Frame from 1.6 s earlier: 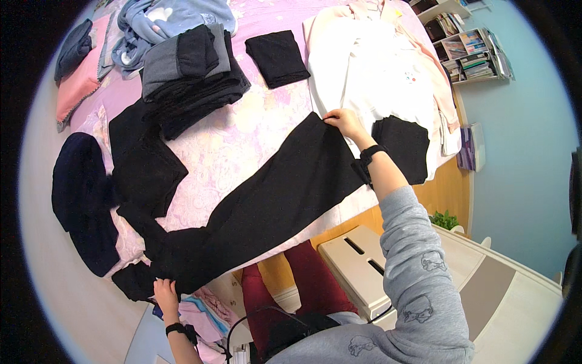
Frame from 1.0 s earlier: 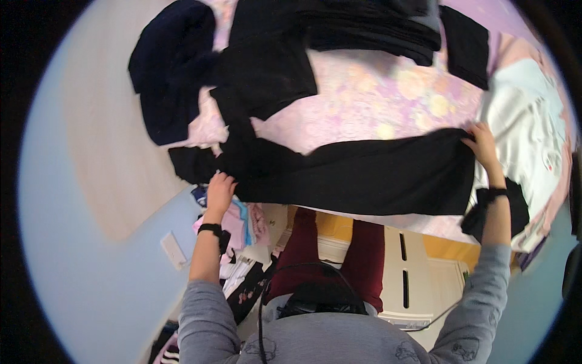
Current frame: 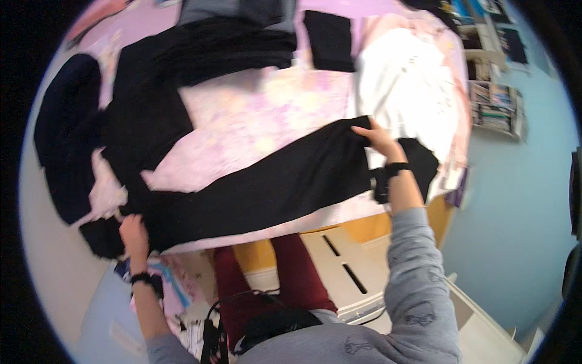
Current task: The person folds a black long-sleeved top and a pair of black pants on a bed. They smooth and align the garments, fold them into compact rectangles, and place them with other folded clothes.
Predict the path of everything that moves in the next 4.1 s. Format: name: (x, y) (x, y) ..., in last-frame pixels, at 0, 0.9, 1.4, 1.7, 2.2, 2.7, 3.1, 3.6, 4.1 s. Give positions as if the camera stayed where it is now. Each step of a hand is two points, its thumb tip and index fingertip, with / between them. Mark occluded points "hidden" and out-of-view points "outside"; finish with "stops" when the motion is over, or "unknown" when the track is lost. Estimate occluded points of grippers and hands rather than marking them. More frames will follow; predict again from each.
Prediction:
black long-sleeved top: (255, 196) (227, 197) (230, 197) (230, 202) (239, 199) (243, 206) (240, 206) (232, 203) (176, 284)
left hand: (141, 222)/(140, 216) (147, 235)/(150, 240) (154, 228)/(143, 223) (161, 250)/(160, 245) (178, 260)/(177, 256) (181, 267)/(174, 257) (163, 240)/(164, 250) (156, 239)/(145, 232) (91, 332)/(69, 314)
right hand: (354, 129)/(356, 122) (397, 128)/(396, 129) (431, 165)/(433, 161) (429, 181)/(429, 179) (429, 190)/(430, 188) (425, 190)/(425, 188) (424, 190)/(425, 187) (428, 186)/(427, 182) (523, 198)/(521, 186)

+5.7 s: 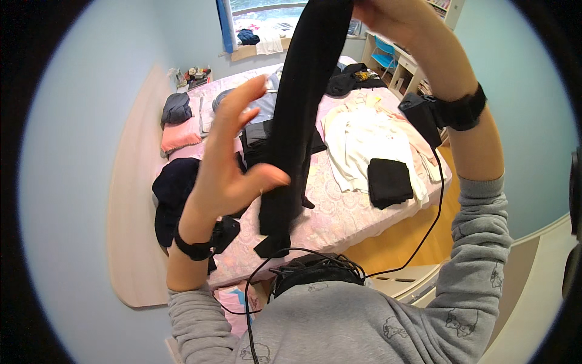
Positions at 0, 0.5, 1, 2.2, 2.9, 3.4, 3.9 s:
black long-sleeved top: (293, 123) (436, 197) (469, 258) (400, 257) (412, 264) (415, 261) (406, 270)
left hand: (287, 174)/(259, 83) (380, 60)/(418, 27) (461, 61)/(466, 43) (314, 215)/(360, 226) (329, 231)/(335, 212) (334, 274)/(341, 271) (296, 272)/(305, 271)

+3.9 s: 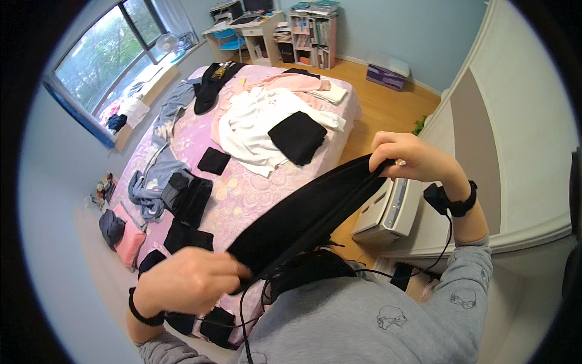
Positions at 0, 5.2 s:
black long-sleeved top: (307, 220) (196, 186)
left hand: (220, 291)/(222, 286) (138, 269)/(134, 268)

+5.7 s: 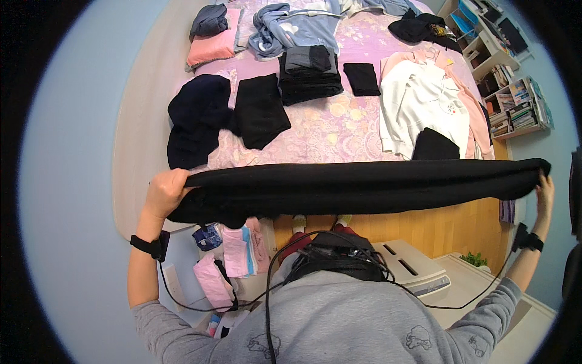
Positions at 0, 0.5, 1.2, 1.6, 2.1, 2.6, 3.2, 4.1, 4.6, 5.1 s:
black long-sleeved top: (355, 187) (335, 97) (323, 188) (298, 182) (298, 180) (297, 184) (304, 185) (324, 174) stops
left hand: (193, 183)/(185, 175) (167, 141)/(162, 139) (261, 219)/(261, 215) (251, 203)/(238, 199) (259, 201)/(255, 196) (250, 209)/(244, 206) (244, 215)/(239, 219) (285, 176)/(283, 173) (300, 196)/(302, 191) (298, 205)/(302, 197)
right hand: (541, 171)/(540, 169) (474, 132)/(473, 128) (438, 174)/(440, 173) (307, 173)/(312, 164) (270, 167)/(272, 162) (276, 163)/(280, 153) (314, 211)/(304, 195) (341, 180)/(337, 168) (338, 161)/(339, 152) (352, 191)/(344, 182)

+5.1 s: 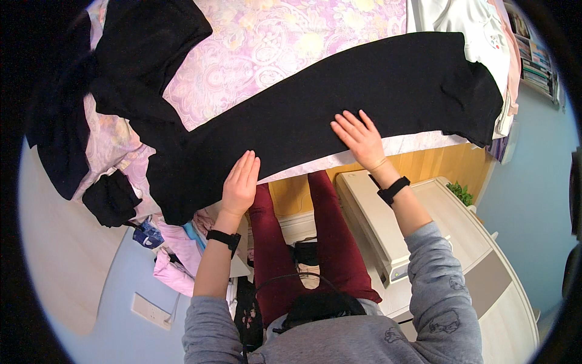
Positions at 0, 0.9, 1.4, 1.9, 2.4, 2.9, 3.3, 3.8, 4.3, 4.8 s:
black long-sleeved top: (296, 123) (251, 141) (227, 149) (224, 154) (244, 148) (255, 143) (255, 141) (259, 139) (250, 144) (238, 147)
left hand: (254, 174)/(258, 159) (198, 158)/(187, 150) (200, 157)/(191, 155) (159, 155)/(178, 160) (169, 172)/(166, 178) (216, 148)/(201, 144) (214, 159)/(216, 149) (205, 142)/(206, 133) (179, 178)/(185, 181) (170, 169)/(175, 172)
right hand: (346, 138)/(332, 124) (179, 76)/(179, 69) (110, 52)/(124, 42) (272, 263)/(270, 264) (311, 235)/(311, 232) (300, 239)/(299, 237) (301, 238)/(301, 237) (299, 236)/(297, 233) (302, 233)/(300, 232) (212, 156)/(230, 151)

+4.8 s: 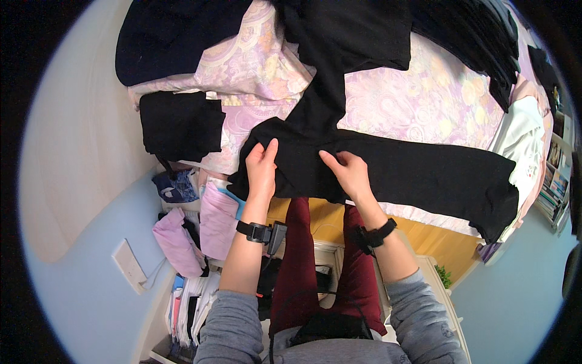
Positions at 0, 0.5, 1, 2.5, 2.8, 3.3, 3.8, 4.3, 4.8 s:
left hand: (275, 141)/(277, 147) (273, 129)/(271, 139) (285, 153)/(280, 152) (303, 195)/(314, 182) (313, 184)/(311, 171) (301, 195)/(305, 190) (284, 143)/(276, 147) (279, 133)/(266, 120) (315, 221)/(312, 212)
right hand: (325, 157)/(337, 161) (331, 139)/(330, 145) (326, 142)/(330, 147) (349, 210)/(335, 203) (341, 169)/(348, 155) (347, 187)/(348, 184) (324, 161)/(334, 153) (340, 161)/(347, 158) (332, 226)/(316, 188)

